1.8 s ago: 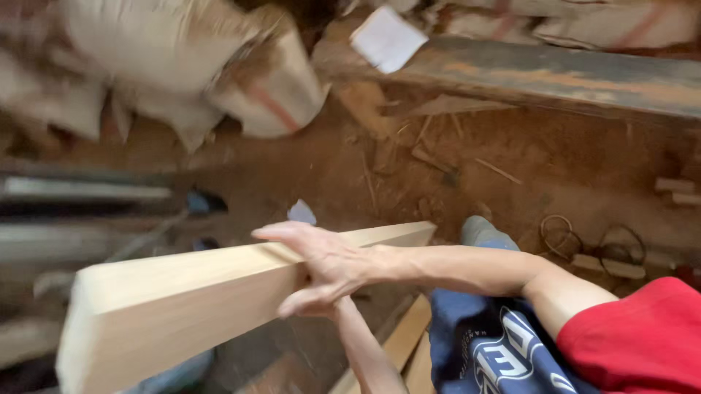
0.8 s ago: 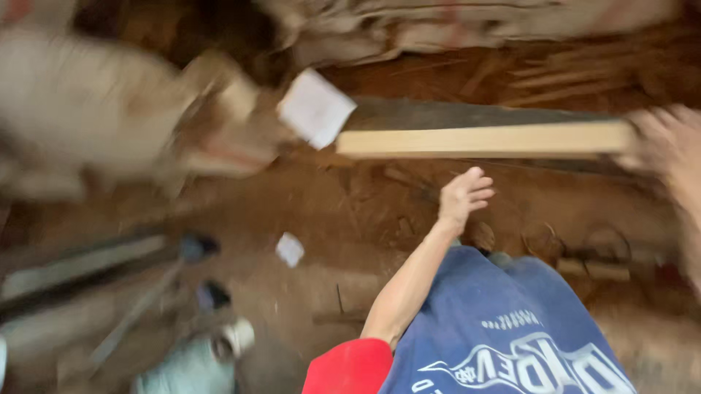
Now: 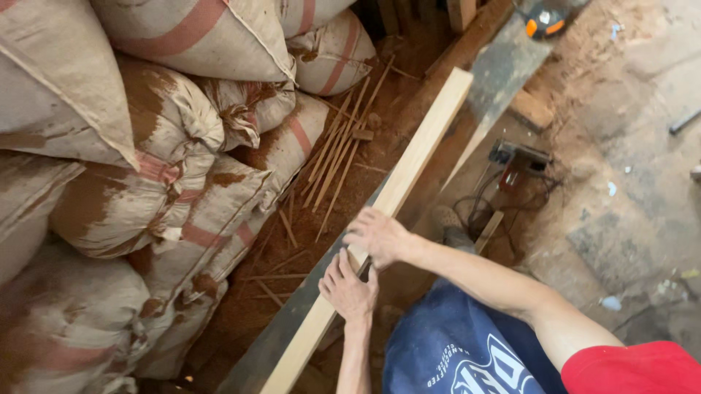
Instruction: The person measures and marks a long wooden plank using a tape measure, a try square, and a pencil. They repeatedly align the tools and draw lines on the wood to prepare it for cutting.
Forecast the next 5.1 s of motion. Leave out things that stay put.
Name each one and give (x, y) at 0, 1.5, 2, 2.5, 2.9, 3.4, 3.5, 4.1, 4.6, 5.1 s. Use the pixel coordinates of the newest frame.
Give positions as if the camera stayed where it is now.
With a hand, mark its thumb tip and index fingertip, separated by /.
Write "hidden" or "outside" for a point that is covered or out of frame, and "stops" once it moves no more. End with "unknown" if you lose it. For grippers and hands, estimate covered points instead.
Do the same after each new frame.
long pale wooden plank: (367, 235) (392, 201) (356, 231) (388, 222) (395, 237) (370, 247) (361, 251) (379, 220) (386, 211) (381, 222)
left hand: (371, 266)/(342, 250) (401, 202)/(389, 185) (399, 183)/(377, 182) (393, 229)/(385, 201) (389, 263)/(371, 220) (366, 250)/(360, 230) (365, 250)/(362, 232) (369, 280)/(353, 227) (396, 234)/(369, 209) (402, 220)/(375, 200)
right hand: (375, 259)/(351, 238) (492, 85)/(488, 88) unknown

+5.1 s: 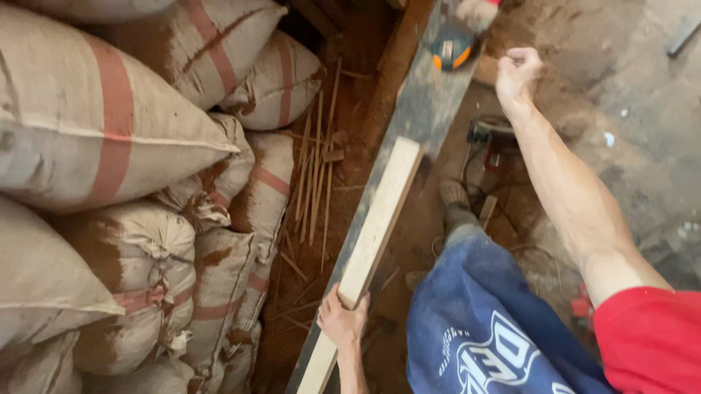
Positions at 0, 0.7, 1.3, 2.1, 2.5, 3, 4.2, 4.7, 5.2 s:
long pale wooden plank: (359, 274) (361, 273) (350, 277) (355, 290) (354, 287) (346, 296) stops
try square with red handle: (494, 2) (494, 2) (494, 2) outside outside (415, 178) (400, 244) (398, 241) (393, 226)
black pencil: hidden outside outside outside outside (435, 189) (443, 111) (435, 101) (429, 115)
wooden marking gauge: (475, 13) (483, 21) (437, 96) stops
left hand: (366, 294)/(335, 282) (434, 145)/(410, 127) (450, 132)/(441, 122) (416, 183)/(378, 174) (413, 183)/(377, 175) (427, 211)/(408, 193) (401, 270)/(384, 282) (381, 275)/(377, 280) (373, 266)/(342, 270)
right hand: (506, 53)/(512, 48) (484, 41)/(499, 22) (473, 21)/(479, 12) outside outside (431, 192)/(454, 191) (428, 143)/(451, 142) (425, 143)/(447, 133) (424, 150)/(444, 139)

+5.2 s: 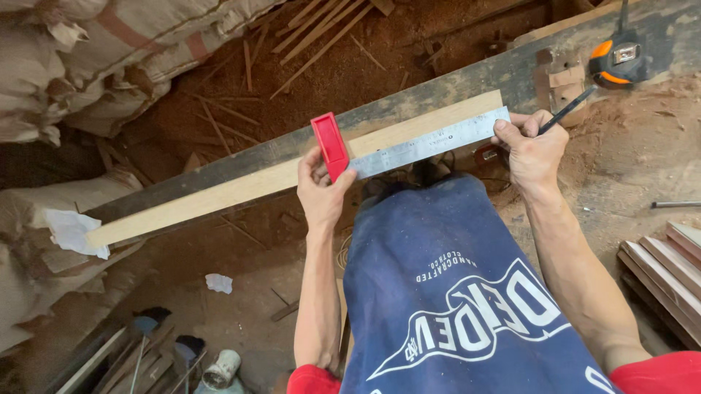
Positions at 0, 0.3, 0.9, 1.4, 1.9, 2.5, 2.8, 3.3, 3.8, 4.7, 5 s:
try square with red handle: (400, 154) (398, 155) (398, 153) (397, 153) (398, 154) (401, 137) (435, 105) (456, 78) (452, 74) stops
black pencil: (565, 111) (559, 117) (573, 111) (528, 85) (528, 88) (508, 155) (472, 143) (506, 136) (559, 139) (519, 149) (508, 135)
left hand: (354, 173)/(322, 147) (354, 164)/(322, 148) (354, 163)/(324, 148) (353, 163)/(324, 146) (353, 163)/(324, 146) (342, 164)/(337, 155) (430, 172)/(440, 178) (432, 174)/(467, 134) stops
right hand: (500, 122)/(527, 133) (505, 122)/(524, 138) (574, 91)/(548, 116) (490, 108)/(491, 105) (487, 109)/(488, 106) (520, 124)/(499, 142) (444, 169)/(467, 178) (461, 148)/(482, 162) (560, 133)/(525, 143) (504, 135)/(505, 125) (492, 121)/(495, 112)

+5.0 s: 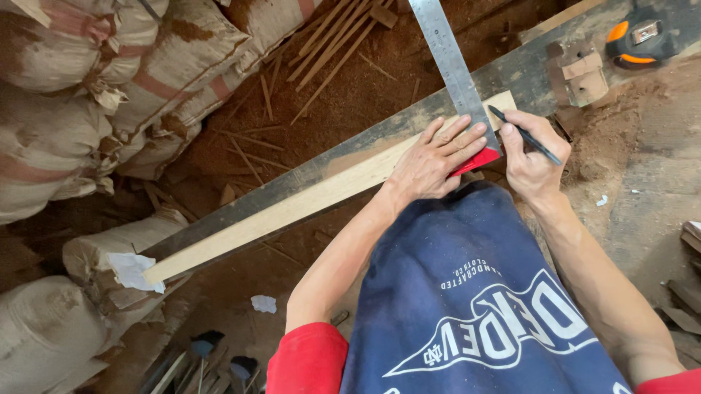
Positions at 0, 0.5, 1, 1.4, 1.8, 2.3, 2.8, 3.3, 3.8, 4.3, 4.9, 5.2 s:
try square with red handle: (458, 82) (459, 81) (454, 92) (666, 8) outside outside stops
black pencil: (526, 136) (539, 129) (500, 146) outside outside outside (695, 37) (523, 141) (527, 159) (522, 157) stops
small flat wooden template: hidden hidden hidden outside outside outside outside (483, 120) (472, 131) stops
left hand: (454, 180)/(484, 138) (455, 181)/(482, 139) (451, 179)/(480, 139) (522, 164)/(531, 134) (585, 146)/(600, 129) (562, 157)/(567, 142) (542, 127)/(539, 121) (454, 117)/(444, 88) (453, 125)/(443, 100) (449, 122)/(437, 99) (446, 123)/(434, 100) (454, 121)/(442, 101)
right hand: (507, 124)/(509, 114) (515, 125)/(517, 114) (470, 154)/(491, 159) (673, 77)/(673, 95) outside outside outside/(648, 10) (476, 150)/(505, 126) (489, 153)/(501, 173) (491, 150)/(504, 167) (489, 149)/(504, 168) (499, 146)/(506, 161)

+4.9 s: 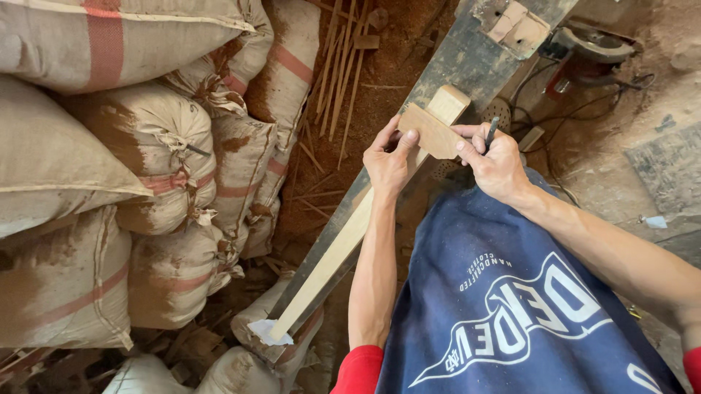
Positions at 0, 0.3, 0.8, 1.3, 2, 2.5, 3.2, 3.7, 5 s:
try square with red handle: outside outside outside outside outside outside (399, 124) stops
black pencil: (490, 136) (489, 137) (436, 176) (462, 179) (547, 57) outside (475, 163) (448, 179) (530, 107)
small flat wooden template: (430, 131) (431, 130) (444, 119) (447, 117) (500, 40) (462, 58) stops
left hand: (416, 134)/(399, 118) (419, 131)/(404, 117) (425, 122)/(411, 105) (427, 121)/(414, 103) (412, 85)/(389, 65) (420, 124)/(410, 119) (431, 179)/(406, 155) (422, 205)/(425, 167) (421, 202)/(425, 166)
right hand: (460, 142)/(482, 152) (462, 138)/(477, 148) (433, 175)/(423, 169) (447, 172)/(454, 173) (513, 53)/(525, 62) outside (447, 178)/(471, 178) (428, 186)/(427, 186) (540, 94)/(528, 93)

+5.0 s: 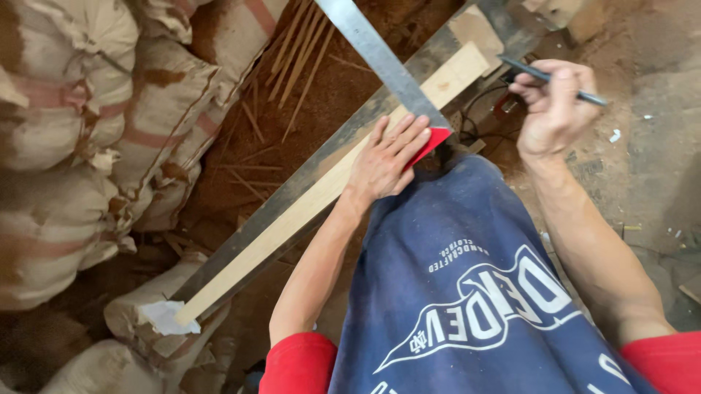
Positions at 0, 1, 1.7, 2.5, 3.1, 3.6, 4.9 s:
long pale wooden plank: (332, 184) (332, 184) (337, 192) (318, 200) (301, 204) stops
try square with red handle: (400, 84) (397, 86) (505, 60) (483, 41) (359, 120) (386, 129) (372, 139)
black pencil: (553, 81) (470, 89) (562, 92) (536, 88) (485, 114) (544, 88) (484, 57)
left hand: (409, 170)/(428, 129) (411, 172)/(429, 129) (379, 175)/(368, 146) (373, 168)/(360, 140) (368, 161)/(353, 154) (375, 151)/(366, 165) (371, 147)/(362, 162)
right hand: (569, 68)/(552, 68) (457, 89)/(456, 88) (533, 88)/(555, 84) (515, 77)/(551, 74) (477, 103)/(478, 123) (556, 46)/(534, 61) (453, 70)/(446, 62)

